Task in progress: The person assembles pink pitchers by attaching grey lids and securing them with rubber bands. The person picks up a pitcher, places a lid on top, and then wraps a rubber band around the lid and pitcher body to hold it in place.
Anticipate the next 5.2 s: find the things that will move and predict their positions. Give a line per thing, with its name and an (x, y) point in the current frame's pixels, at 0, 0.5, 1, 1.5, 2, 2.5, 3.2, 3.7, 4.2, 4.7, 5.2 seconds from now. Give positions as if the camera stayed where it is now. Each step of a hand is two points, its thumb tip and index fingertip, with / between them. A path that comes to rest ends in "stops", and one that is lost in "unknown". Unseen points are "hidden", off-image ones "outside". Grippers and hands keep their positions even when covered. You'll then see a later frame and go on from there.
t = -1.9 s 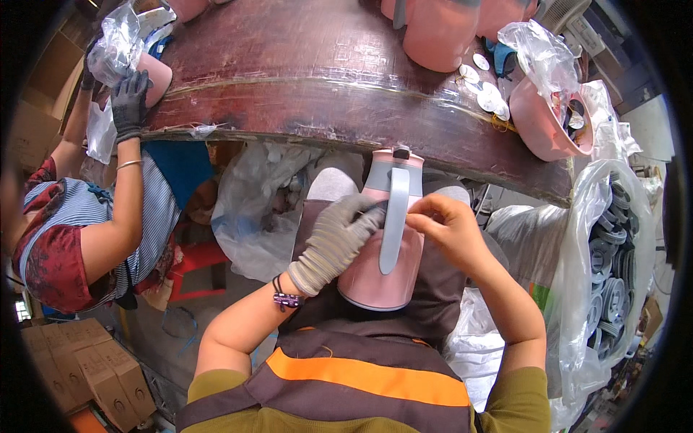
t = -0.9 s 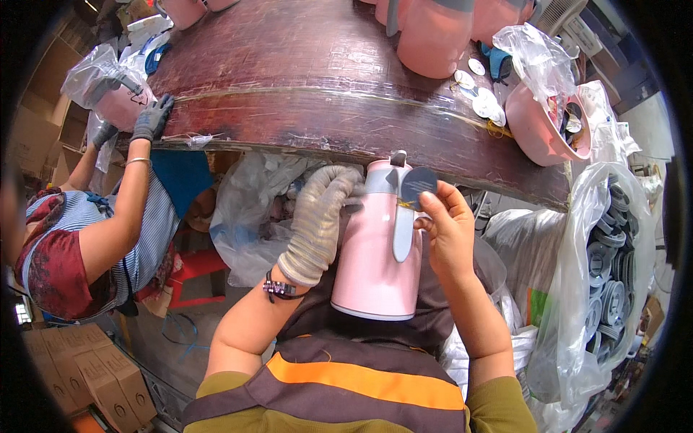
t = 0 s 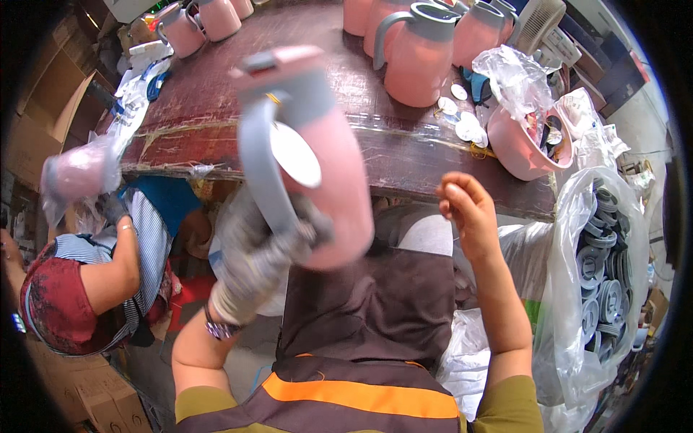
pink pitcher with grey handle: (309, 162) (223, 80) (214, 79) stops
pink pitcher with grey handle: (419, 58) (419, 60) (405, 217) (402, 254) (399, 243) (387, 239) (375, 227) (377, 244) (371, 267) (386, 288) (396, 293)
grey round base cap: hidden hidden hidden (581, 324) (497, 228) (463, 247) (455, 254) (436, 266) (416, 305) hidden hidden
left hand: (305, 230)/(303, 208) (228, 114)/(224, 109) (363, 246)/(384, 212) (360, 270)/(366, 242) (317, 210)/(338, 210) (303, 223)/(321, 215) (275, 208)/(290, 177) (283, 214)/(299, 207) (308, 260)/(308, 224) (343, 269)/(347, 255) (360, 284)/(360, 268)
right hand: (451, 188)/(444, 182) (424, 31)/(436, 12) (427, 252)/(434, 224) (585, 307)/(586, 311) (487, 284)/(505, 261) (456, 302)/(456, 279) (473, 271)/(461, 239) (440, 273)/(446, 239) (423, 310)/(422, 300) (430, 317)/(436, 313) (455, 313)/(461, 302)

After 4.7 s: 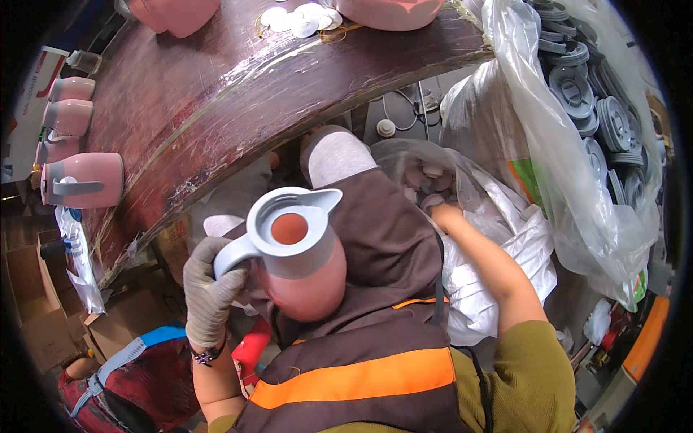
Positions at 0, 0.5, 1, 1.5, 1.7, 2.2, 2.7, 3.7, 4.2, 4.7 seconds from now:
pink pitcher with grey handle: (300, 260) (309, 262) (314, 268) (320, 261) (319, 264) (297, 286) (291, 321) (281, 310) (244, 252) (257, 236)
round tag with elastic string: hidden hidden hidden hidden hidden hidden hidden (224, 72) (298, 27) (239, 155)
pink and white pitcher lid: hidden (435, 206) (416, 170) (423, 145) (367, 207) (357, 252) (336, 334) (332, 294) (211, 184) (213, 177)
left hand: (241, 271)/(238, 254) (264, 276)/(258, 258) (277, 288)/(270, 271) (303, 294)/(294, 275) (317, 290)/(308, 270) (335, 312)/(321, 285) (300, 256)/(297, 231) (289, 289)/(286, 273) (254, 251)/(272, 232) (234, 236)/(252, 218)
right hand: (424, 221)/(431, 212) (443, 208)/(445, 192) (416, 177)/(430, 172) (441, 171)/(438, 162) (421, 220)/(400, 203) (352, 289)/(336, 218) (360, 360)/(329, 362) (342, 335)/(302, 296) (303, 37)/(318, 13) (270, 127)/(269, 122)

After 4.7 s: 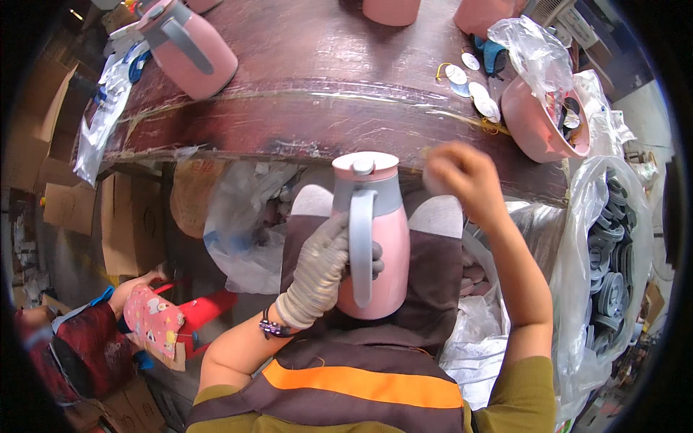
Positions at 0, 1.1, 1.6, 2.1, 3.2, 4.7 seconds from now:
pink pitcher with grey handle: (370, 240) (380, 255) (379, 265) (370, 260) (375, 69) (233, 14)
pink pitcher with grey handle: (391, 11) (391, 11) (391, 11) (391, 11) (391, 11) (360, 236)
round tag with elastic string: (436, 179) (428, 256) (388, 240) (299, 158) hidden hidden
pink and white pitcher lid: (365, 165) (380, 167) (375, 169) (369, 174) outside hidden
left hand: (354, 228)/(369, 222) (339, 226)/(355, 221) (381, 243)/(386, 202) (291, 138)/(287, 135) (334, 219)/(335, 208) (325, 232)/(319, 241)
right hand: (436, 165)/(431, 159) (409, 223)/(398, 216) (393, 226)/(389, 226) (365, 277)/(405, 216) (353, 124)/(439, 70) (519, 255)/(519, 247)

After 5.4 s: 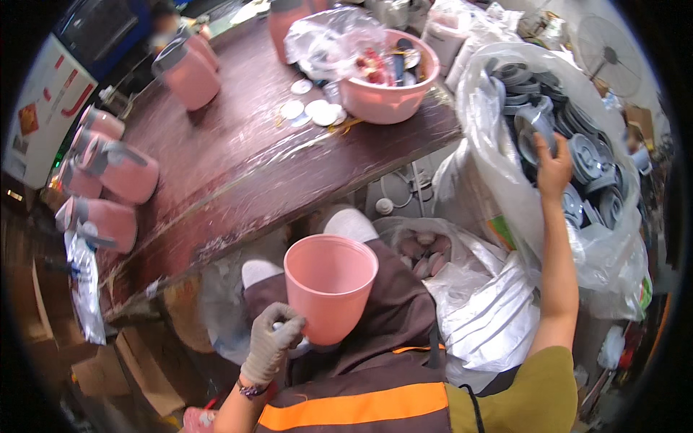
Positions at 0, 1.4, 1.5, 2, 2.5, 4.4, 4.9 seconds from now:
pink pitcher with grey handle: (328, 290) (312, 316) (316, 312) (316, 323) (225, 286) (271, 284) (267, 285)
round tag with elastic string: hidden hidden hidden hidden (315, 122) (272, 272) (224, 270)
grey round base cap: (535, 133) (311, 291) (316, 284) (329, 295) hidden hidden hidden
left hand: (304, 322)/(299, 323) (301, 325)/(298, 320) (319, 349)/(313, 335) (319, 369)/(327, 372) (199, 331)/(204, 305) (229, 303)/(227, 279) (235, 271)/(236, 264)
right hand: (537, 137)/(550, 137) (368, 318)/(352, 305) (370, 304)/(357, 291) (376, 322)/(365, 307) (353, 224)/(346, 226) (289, 256)/(292, 268) (282, 315)/(280, 303)

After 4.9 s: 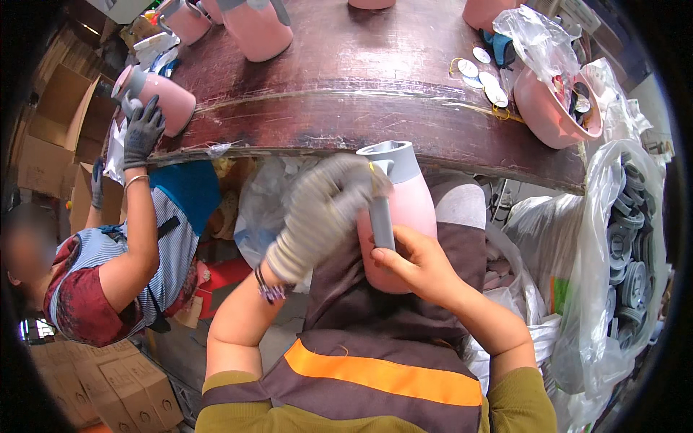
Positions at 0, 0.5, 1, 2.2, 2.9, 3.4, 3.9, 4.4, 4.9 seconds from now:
pink pitcher with grey handle: (396, 216) (388, 228) (385, 250) (394, 257) (402, 268) (383, 301) (403, 268) (384, 295) (330, 148)
round tag with elastic string: (371, 175) (402, 196) (432, 217) (429, 249) (425, 246) (421, 267) (411, 213) hidden hidden
pink and white pitcher lid: hidden hidden (491, 267) (479, 262) (473, 262) (427, 315) (464, 236) (450, 286) (317, 65)
left hand: (375, 184)/(376, 176) (309, 206)/(308, 198) (391, 274)/(384, 255) (407, 297)/(410, 273) (408, 292)/(417, 268) (421, 254)/(424, 246) (406, 246)/(407, 226) (392, 283)/(403, 265) (290, 197)/(285, 158)
right hand: (377, 254)/(375, 239) (376, 283)/(376, 262) (478, 266)/(485, 262) (441, 284)/(466, 231) (448, 304)/(453, 252) (420, 358)/(398, 346) (464, 274)/(466, 217) (433, 320)/(423, 262) (466, 240)/(467, 197)

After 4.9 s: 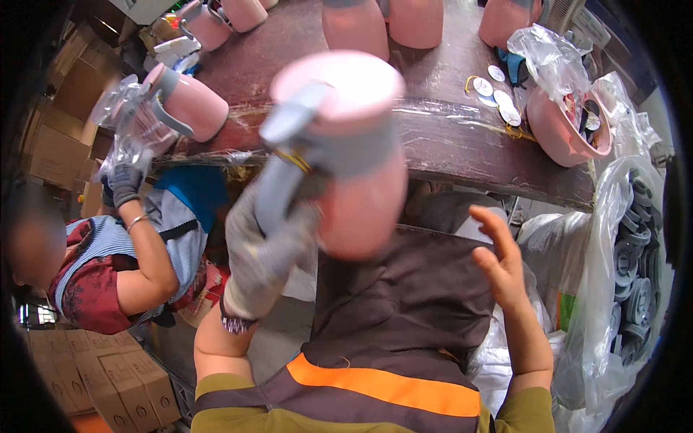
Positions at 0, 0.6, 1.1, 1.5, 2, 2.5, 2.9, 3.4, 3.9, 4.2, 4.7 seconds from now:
pink pitcher with grey handle: (346, 162) (284, 59) (243, 38) stops
pink pitcher with grey handle: (355, 27) (355, 27) (334, 53) (341, 104) (424, 198) (451, 212) (432, 216) (453, 227) (426, 222) (424, 236) (405, 270)
grey round base cap: hidden hidden hidden (621, 270) (623, 282) (548, 238) (519, 244) (530, 254) (499, 242) (502, 269) hidden
pink and white pitcher lid: (338, 84) (271, 36) (238, 17) (220, 8) stops
left hand: (310, 208)/(306, 171) (317, 37)/(305, 6) (318, 10)/(312, 5) (247, 68)/(266, 66) (340, 156)/(357, 154) (379, 175)/(397, 178) (358, 184)/(377, 182) (363, 195)/(383, 189) (340, 188)/(362, 190) (333, 201)/(353, 158) (391, 250)/(400, 223)
right hand: (474, 254)/(476, 213) (492, 263)/(499, 243) (619, 272)/(631, 260) (613, 264)/(622, 262) (621, 273)/(625, 275) (530, 287)/(550, 256) (500, 304)/(515, 271) (555, 250)/(536, 190) (494, 280)/(510, 227) (494, 243)/(477, 241) (508, 215)/(504, 222)

